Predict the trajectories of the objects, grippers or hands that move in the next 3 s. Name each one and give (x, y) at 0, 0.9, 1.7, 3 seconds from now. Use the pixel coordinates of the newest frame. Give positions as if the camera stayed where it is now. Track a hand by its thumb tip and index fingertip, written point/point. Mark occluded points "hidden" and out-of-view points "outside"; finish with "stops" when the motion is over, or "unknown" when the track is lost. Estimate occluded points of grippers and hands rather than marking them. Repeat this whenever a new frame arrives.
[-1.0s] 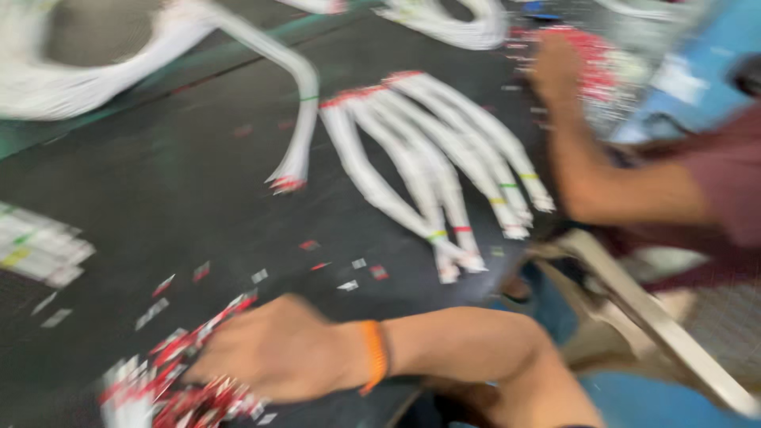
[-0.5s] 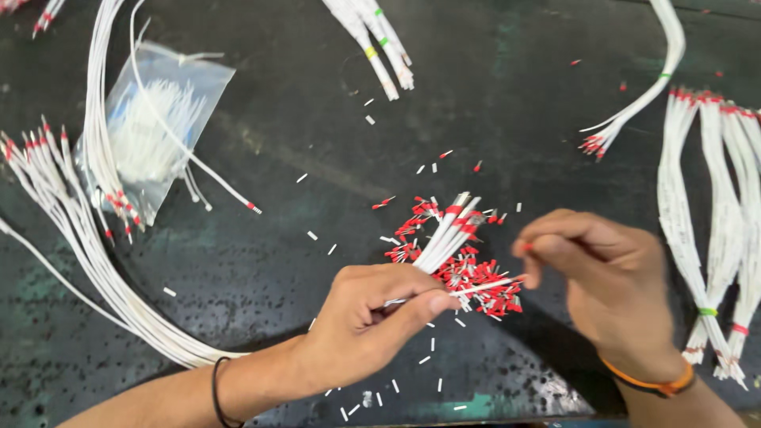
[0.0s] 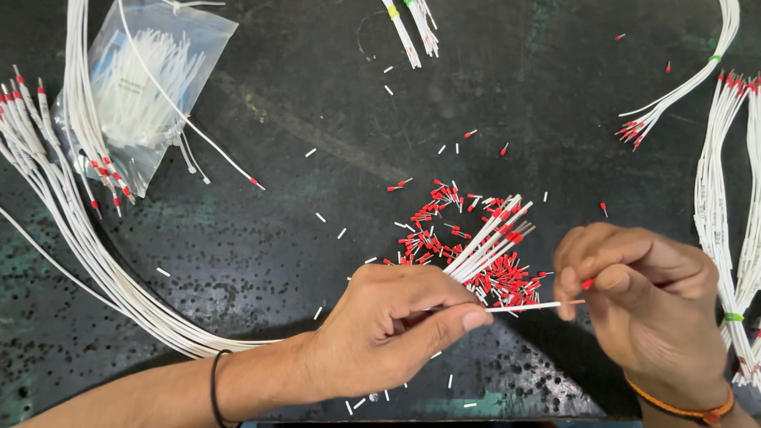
small red wire ferrule: (587, 284) (594, 305) (574, 307) (551, 308)
left hand: (475, 318)/(474, 318) (478, 319)/(477, 319) (475, 310)/(474, 310) (470, 304)/(477, 304)
right hand: (617, 274)/(587, 280) (627, 296)/(595, 301) (574, 311)/(588, 289) (556, 344)/(550, 281)

